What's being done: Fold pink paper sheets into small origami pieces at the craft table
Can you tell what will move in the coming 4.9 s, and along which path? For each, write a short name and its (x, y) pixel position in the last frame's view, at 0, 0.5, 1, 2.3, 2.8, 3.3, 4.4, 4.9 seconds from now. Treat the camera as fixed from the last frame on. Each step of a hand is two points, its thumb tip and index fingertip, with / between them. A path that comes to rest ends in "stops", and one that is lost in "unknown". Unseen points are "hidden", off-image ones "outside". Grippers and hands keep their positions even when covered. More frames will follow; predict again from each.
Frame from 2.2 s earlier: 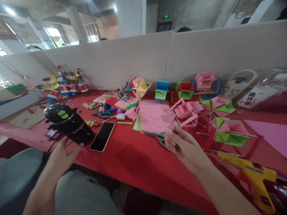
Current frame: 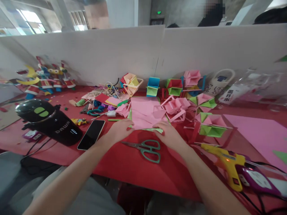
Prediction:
pink paper sheet: (146, 113) (146, 113) (147, 115) (145, 114) (147, 112) (157, 100) (95, 128) (94, 132)
left hand: (133, 129)/(134, 127) (139, 128)/(137, 125) (136, 126)/(138, 128) (131, 129)/(134, 117) (136, 135)/(139, 131) (138, 138)/(139, 131) (88, 119)/(82, 111) (87, 119)/(85, 115)
right hand: (155, 131)/(152, 130) (158, 127)/(155, 121) (157, 128)/(154, 125) (154, 123)/(159, 127) (162, 120)/(160, 120) (171, 118)/(171, 119) (150, 160)/(147, 147) (160, 157)/(155, 151)

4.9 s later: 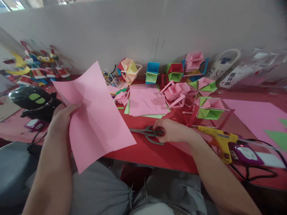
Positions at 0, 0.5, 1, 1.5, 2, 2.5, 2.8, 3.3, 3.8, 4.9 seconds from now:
green-handled scissors: (148, 133) (154, 105) (144, 100) stops
pink paper sheet: (96, 118) (104, 123) (135, 133) (139, 120) (142, 114) (145, 106) (142, 104) (135, 115) (142, 124) (146, 129)
left hand: (87, 105)/(84, 102) (93, 106)/(94, 103) (120, 113)/(122, 110) (127, 116)/(127, 114) (123, 112)/(125, 110) (119, 109)/(116, 108) (124, 113)/(121, 106) (120, 108)/(124, 108) (136, 121)/(136, 112) (127, 113)/(127, 107)
right hand: (160, 139)/(155, 134) (163, 108)/(163, 102) (154, 111)/(146, 112) (156, 109)/(153, 109) (155, 113)/(153, 110) (156, 112)/(157, 106) (154, 111)/(156, 111) (148, 123)/(139, 113) (149, 114)/(150, 102) (147, 121)/(148, 111)

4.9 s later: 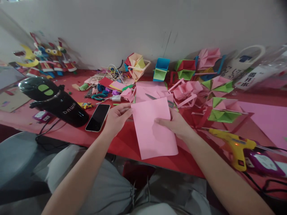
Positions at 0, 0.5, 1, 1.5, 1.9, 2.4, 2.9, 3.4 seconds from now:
pink paper sheet: (154, 128) (154, 128) (154, 128) (154, 128) (153, 128) (150, 136) (151, 138) (154, 139)
right hand: (155, 119)/(156, 110) (155, 119)/(156, 110) (155, 119)/(155, 109) (155, 119)/(155, 110) (155, 120)/(155, 110) (158, 115)/(155, 114) (163, 108)/(161, 115) (163, 108)/(162, 111)

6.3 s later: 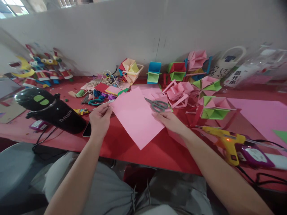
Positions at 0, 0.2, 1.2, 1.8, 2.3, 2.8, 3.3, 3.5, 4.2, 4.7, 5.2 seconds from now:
pink paper sheet: (137, 116) (134, 112) (143, 135) (136, 152) (144, 141) (148, 126) (145, 133) (145, 143) (132, 134) (130, 112) (146, 119)
left hand: (113, 108)/(111, 103) (110, 107)/(108, 101) (123, 118)/(122, 115) (140, 127)/(142, 131) (128, 126)/(129, 128) (116, 117)/(117, 118) (128, 118)/(129, 120) (131, 121)/(131, 122) (114, 114)/(117, 114) (109, 109)/(108, 108) (132, 123)/(127, 110)

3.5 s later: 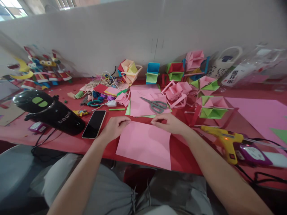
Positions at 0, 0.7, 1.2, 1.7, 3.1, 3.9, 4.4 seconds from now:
pink paper sheet: (144, 143) (131, 135) (129, 113) (145, 119) (138, 139) (137, 141) (137, 137)
left hand: (130, 121)/(130, 123) (114, 114)/(116, 115) (108, 109)/(107, 108) (131, 124)/(126, 110) (125, 122)/(128, 120) (132, 123)/(136, 117) (129, 121)/(133, 115)
right hand: (153, 123)/(152, 125) (157, 121)/(159, 124) (154, 119)/(151, 117) (156, 113)/(154, 112) (156, 112)/(159, 118) (156, 120)/(165, 123) (156, 119)/(163, 123)

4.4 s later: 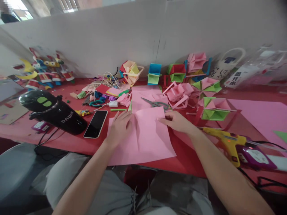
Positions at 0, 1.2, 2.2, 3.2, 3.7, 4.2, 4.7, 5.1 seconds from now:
pink paper sheet: (138, 137) (136, 129) (138, 126) (137, 127) (137, 127) (138, 121) stops
right hand: (157, 120)/(164, 124) (158, 118)/(166, 122) (158, 115)/(165, 120) (158, 118)/(167, 122) (157, 117)/(167, 122) (159, 114)/(163, 121) (159, 118)/(168, 122) (157, 119)/(166, 125)

